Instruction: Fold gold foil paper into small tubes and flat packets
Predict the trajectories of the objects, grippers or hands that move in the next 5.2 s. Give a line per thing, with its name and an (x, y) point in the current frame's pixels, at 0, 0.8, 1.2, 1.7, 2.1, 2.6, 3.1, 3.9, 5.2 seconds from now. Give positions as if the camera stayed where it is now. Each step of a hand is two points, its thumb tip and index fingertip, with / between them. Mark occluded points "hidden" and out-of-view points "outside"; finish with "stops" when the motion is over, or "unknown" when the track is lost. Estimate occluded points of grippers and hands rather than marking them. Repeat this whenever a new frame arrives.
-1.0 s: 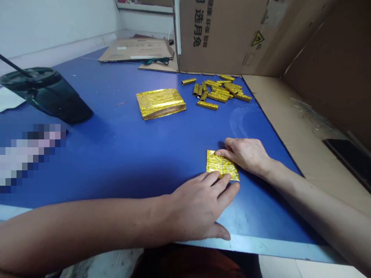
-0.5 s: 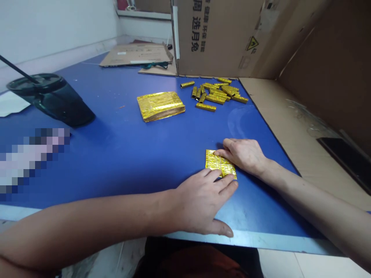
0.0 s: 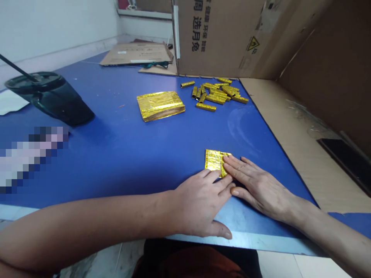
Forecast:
left hand: (233, 240)/(232, 190) (233, 237)/(233, 188) (233, 239)/(235, 186) (216, 190)/(220, 170) (200, 228)/(211, 178) (225, 217)/(222, 178) (228, 236)/(220, 183) (229, 236)/(220, 185) (223, 205)/(223, 181)
right hand: (230, 193)/(223, 166) (227, 179)/(219, 155) (223, 181)/(211, 156) (220, 192)/(211, 154) unknown

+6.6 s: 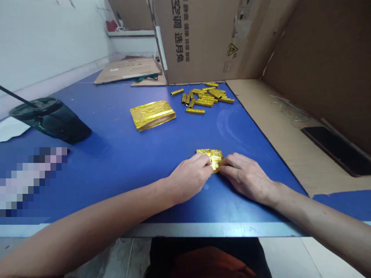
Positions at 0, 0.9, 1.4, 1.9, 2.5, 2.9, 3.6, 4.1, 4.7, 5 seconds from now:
left hand: (209, 172)/(209, 175) (206, 164)/(204, 165) (207, 166)/(202, 162) (204, 173)/(211, 167) (199, 175)/(205, 169) (197, 176)/(206, 169) (203, 179)/(203, 177) (239, 224)/(221, 169) (212, 183)/(207, 177) (209, 172)/(208, 171)
right hand: (224, 170)/(218, 173) (225, 165)/(220, 168) (223, 165)/(225, 166) (223, 165)/(225, 167) (219, 190)/(209, 182) (232, 183)/(222, 178) (223, 173)/(220, 176) (225, 176)/(225, 180) (224, 170)/(221, 174) (222, 167)/(218, 169)

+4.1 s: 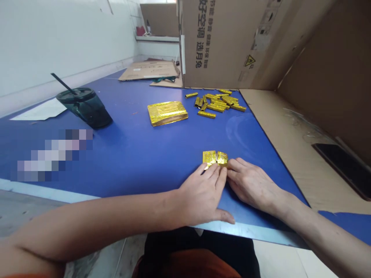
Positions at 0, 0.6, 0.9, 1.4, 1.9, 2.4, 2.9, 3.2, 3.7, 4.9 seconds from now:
gold foil paper sheet: (215, 161) (215, 160) (215, 158) (215, 157) (216, 160) (214, 160) (214, 163) (217, 159) (222, 159) (225, 178)
left hand: (236, 223)/(225, 170) (214, 182)/(211, 176) (212, 171)/(212, 171) (213, 170)/(216, 169) (211, 157)/(215, 160) (208, 154)/(211, 159) (212, 159)/(208, 158) (212, 157)/(210, 159) (218, 159)/(217, 158) (229, 174)/(220, 177)
right hand: (228, 177)/(227, 182) (227, 172)/(224, 176) (226, 168)/(222, 171) (225, 171)/(218, 172) (226, 159)/(222, 161) (223, 156)/(221, 159) (223, 157)/(220, 160) (225, 153)/(226, 143) (230, 153)/(229, 157) (225, 159)/(228, 167)

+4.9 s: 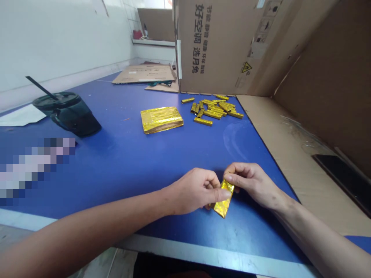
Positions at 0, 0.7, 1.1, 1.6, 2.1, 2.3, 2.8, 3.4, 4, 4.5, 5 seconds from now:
gold foil paper sheet: (224, 198) (213, 176) (213, 176) (209, 178) (208, 180) (210, 185) (215, 174) (216, 173) (215, 177) (217, 170) (218, 169)
left hand: (228, 194)/(218, 196) (207, 179)/(202, 182) (209, 180)/(208, 179) (207, 173)/(207, 176) (209, 178)/(202, 174) (212, 182)/(206, 179) (218, 177)/(216, 174) (216, 175)/(215, 180) (216, 177)/(216, 173) (214, 172)/(209, 168) (214, 169)/(209, 167)
right hand: (224, 176)/(227, 184) (223, 179)/(217, 183) (222, 179)/(218, 180) (212, 202)/(209, 202) (217, 172)/(214, 164) (215, 176)/(212, 170) (227, 170)/(228, 172) (229, 173)/(228, 171) (225, 173)/(231, 178) (231, 169)/(235, 172) (232, 169)/(235, 172)

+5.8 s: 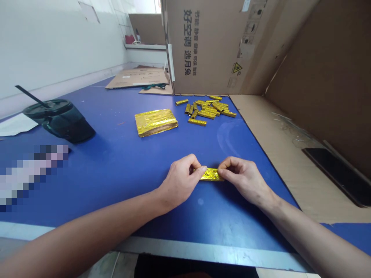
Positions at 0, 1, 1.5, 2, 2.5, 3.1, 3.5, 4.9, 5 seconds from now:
gold foil paper sheet: (211, 175) (206, 181) (217, 176) (220, 173) (217, 174) (213, 190) (212, 169) (208, 175) (209, 176)
left hand: (203, 167)/(198, 174) (206, 174)/(208, 181) (211, 171)/(206, 173) (210, 170)/(204, 166) (210, 168)/(203, 165) (213, 182)/(207, 187) (207, 165)/(203, 172) (209, 165)/(208, 164) (208, 163)/(209, 162)
right hand: (219, 170)/(221, 174) (210, 182)/(210, 186) (217, 173)/(217, 182) (220, 170)/(219, 176) (218, 172)/(217, 179) (214, 183)/(219, 192) (220, 166)/(223, 179) (214, 174)/(212, 171) (214, 175)/(207, 169)

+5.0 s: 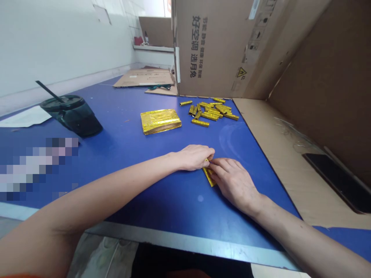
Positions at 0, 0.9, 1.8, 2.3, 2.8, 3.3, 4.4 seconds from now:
gold foil paper sheet: (209, 175) (208, 172) (210, 170) (210, 171) (216, 170) (211, 175) (216, 171)
left hand: (209, 163)/(210, 162) (202, 148)/(200, 150) (211, 185)/(212, 167) (214, 186)/(213, 162) (210, 197)/(210, 165) (211, 226)/(216, 181) (209, 175)/(212, 176)
right hand: (214, 174)/(208, 169) (216, 180)/(207, 173) (204, 201)/(204, 175) (205, 209)/(205, 179) (227, 193)/(220, 176) (214, 197)/(211, 170) (222, 171)/(217, 173)

